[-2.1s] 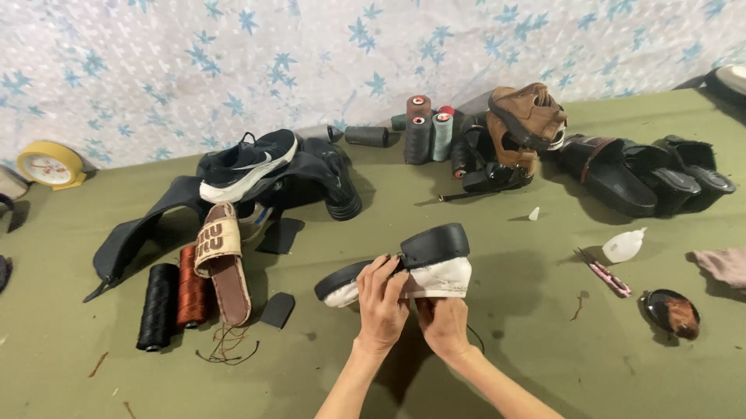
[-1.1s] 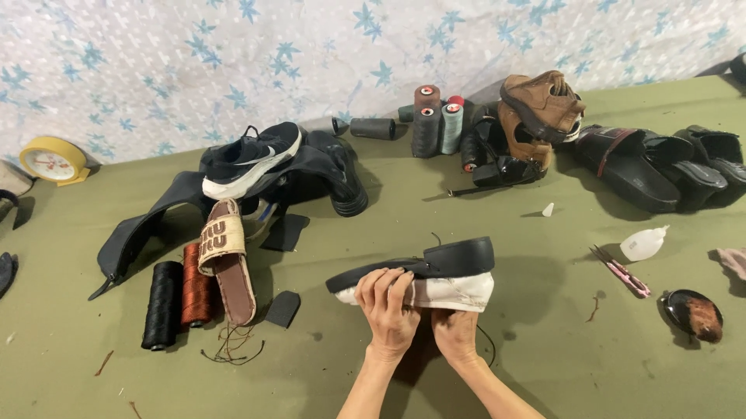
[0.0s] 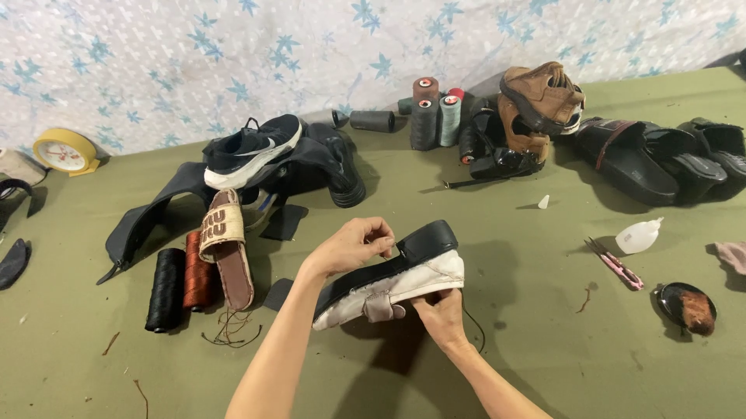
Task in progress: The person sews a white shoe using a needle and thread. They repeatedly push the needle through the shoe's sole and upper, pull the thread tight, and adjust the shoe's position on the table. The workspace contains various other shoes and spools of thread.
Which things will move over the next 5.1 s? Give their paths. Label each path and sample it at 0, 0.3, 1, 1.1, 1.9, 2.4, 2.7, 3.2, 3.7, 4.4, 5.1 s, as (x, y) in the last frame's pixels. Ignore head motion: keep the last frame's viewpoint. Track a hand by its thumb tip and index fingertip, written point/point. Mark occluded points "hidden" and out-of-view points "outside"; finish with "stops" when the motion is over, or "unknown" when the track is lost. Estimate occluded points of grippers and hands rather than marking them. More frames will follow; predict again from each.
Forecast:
white loafer with black sole: (390, 280) (391, 278) (399, 263) (404, 263) (402, 260) (402, 254) (392, 255) (394, 255) (397, 250) stops
dark stitching thread: (394, 246) (393, 242) (435, 203) (455, 191) (463, 277) stops
left hand: (391, 241)/(390, 249) (390, 242)/(393, 233) (426, 144)/(459, 140) (452, 129)/(484, 120) (383, 279)/(406, 248) (398, 254)/(409, 244) (388, 256)/(404, 241) (388, 267)/(408, 241) (397, 263)/(414, 236) stops
right hand: (409, 292)/(414, 278) (410, 292)/(414, 274) (416, 286)/(417, 277) (417, 286)/(416, 275) (422, 289)/(420, 284) (424, 284)/(419, 266) (419, 279)/(419, 285) (427, 287)/(437, 296) (435, 284)/(431, 268) (425, 278)/(422, 281) (427, 270)/(420, 277)

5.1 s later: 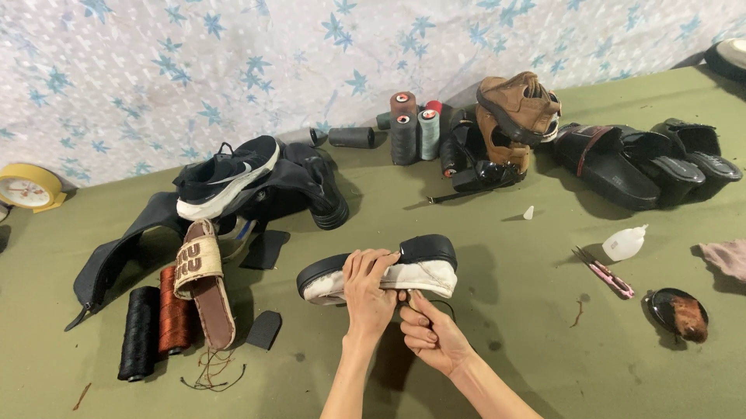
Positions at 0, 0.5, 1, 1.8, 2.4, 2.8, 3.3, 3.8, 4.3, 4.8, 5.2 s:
right hand: (415, 293)/(408, 302) (407, 299)/(421, 323) (414, 306)/(412, 306) (415, 309)/(413, 295) (413, 297)/(411, 311) (405, 310)/(412, 325) (403, 310)/(415, 324) (416, 298)/(418, 314) (404, 302)/(411, 324) (402, 304)/(411, 325) (410, 299)/(405, 319)

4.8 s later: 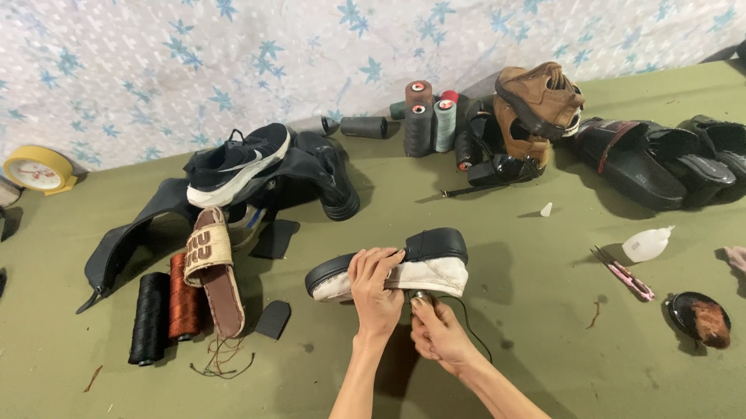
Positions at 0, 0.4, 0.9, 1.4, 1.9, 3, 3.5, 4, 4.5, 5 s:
white loafer with black sole: (389, 268) (389, 269) (390, 269) (378, 252) (392, 280) (392, 283) (393, 279) (377, 255) (372, 261) (367, 262)
wooden-handled sewing awl: (421, 299) (420, 300) (419, 301) (454, 305) (475, 298) (475, 296) (462, 307) (433, 305) (432, 278) (398, 235)
left hand: (387, 288)/(402, 255) (387, 286)/(402, 256) (385, 286)/(402, 255) (375, 260)/(384, 233) (389, 290)/(408, 277) (387, 294)/(414, 279) (392, 295)/(412, 270) (381, 243)/(396, 225) (385, 240)/(385, 230) (384, 238)/(387, 230)
right hand: (413, 301)/(422, 323) (421, 296)/(416, 317) (415, 301)/(416, 324) (439, 308)/(446, 327) (458, 298)/(461, 319) (461, 296)/(462, 317) (447, 306)/(451, 319) (422, 306)/(440, 324) (436, 285)/(429, 270) (411, 237)/(407, 240)

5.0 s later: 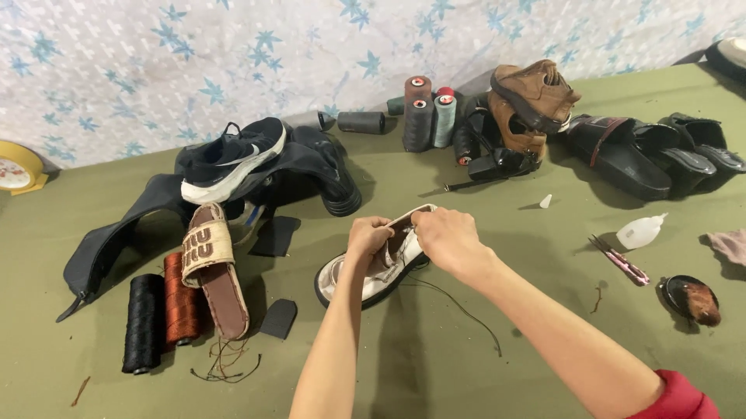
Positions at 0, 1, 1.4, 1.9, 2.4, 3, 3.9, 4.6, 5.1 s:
right hand: (425, 231)/(420, 234) (426, 238)/(425, 240) (431, 243)/(425, 238) (424, 240)/(420, 234) (427, 239)/(425, 235) (423, 242)/(422, 241) (424, 252)/(420, 242) (423, 248)/(420, 244) (425, 253)/(416, 246)

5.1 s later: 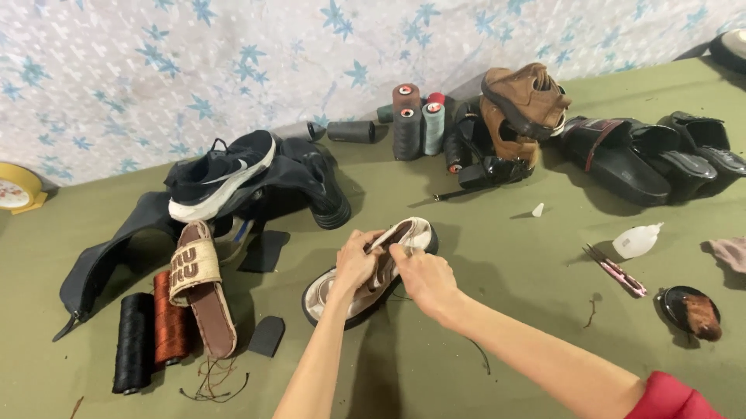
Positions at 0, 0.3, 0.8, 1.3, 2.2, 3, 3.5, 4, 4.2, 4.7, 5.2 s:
white loafer with black sole: (368, 272) (368, 273) (382, 311) (396, 319) (400, 316) (393, 307) (398, 317) (403, 326) (404, 333) (398, 344) (398, 344)
wooden-handled sewing awl: (402, 251) (413, 273) (433, 313) (445, 341) (451, 355) (448, 345) (450, 353) (461, 383) stops
dark stitching thread: (479, 349) (479, 349) (479, 349) (479, 349) (420, 314) (411, 297) (408, 307) (412, 319) (413, 305) outside outside
left hand: (380, 248)/(385, 234) (374, 251)/(383, 235) (392, 296)/(402, 295) (407, 321)/(415, 324) (401, 292)/(432, 264) (411, 257)/(404, 240) (393, 287)/(393, 289) (400, 294)/(398, 286) (400, 290)/(402, 286) (403, 287)/(405, 283) (409, 285)/(405, 283)
right hand: (413, 268)/(403, 260) (394, 253)/(400, 244) (432, 308)/(441, 304) (435, 326)/(437, 327) (426, 326)/(433, 312) (432, 327)/(435, 325) (433, 331)/(438, 331) (471, 334)/(472, 323) (465, 337)/(470, 319) (540, 391)/(537, 405) (485, 386)/(494, 410)

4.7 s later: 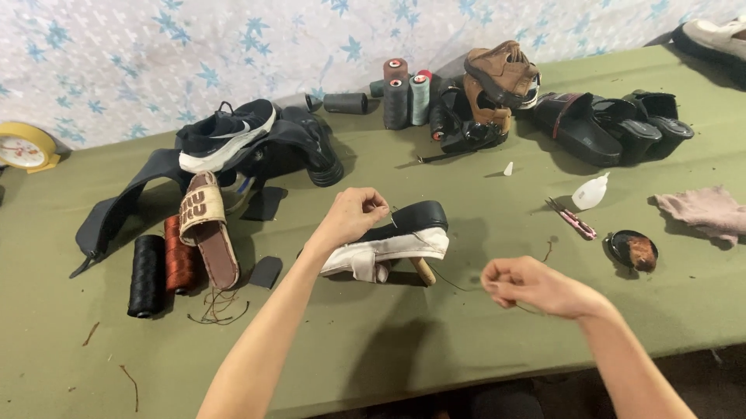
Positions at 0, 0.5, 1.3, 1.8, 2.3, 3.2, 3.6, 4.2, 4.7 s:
white loafer with black sole: (379, 242) (379, 242) (379, 242) (379, 242) (379, 242) (379, 242) (379, 242) (379, 242) (375, 214)
dark stitching thread: (460, 287) (428, 238) (427, 181) (436, 170) (406, 130) (403, 90) (403, 89) (400, 147) (404, 251)
left hand: (384, 213)/(386, 211) (388, 204)/(385, 205) (432, 140)/(432, 145) (426, 208)/(433, 178) (408, 138)/(413, 133) (409, 65)/(411, 67) (404, 51)/(404, 51) (406, 111)/(415, 100) (370, 217)/(362, 185)
right hand: (491, 287)/(488, 300) (433, 235)/(440, 256) (426, 167)/(428, 169) (448, 119)/(452, 108) (408, 72)/(414, 66) outside (449, 12)/(442, 14) (395, 189)/(393, 161) (410, 208)/(430, 180)

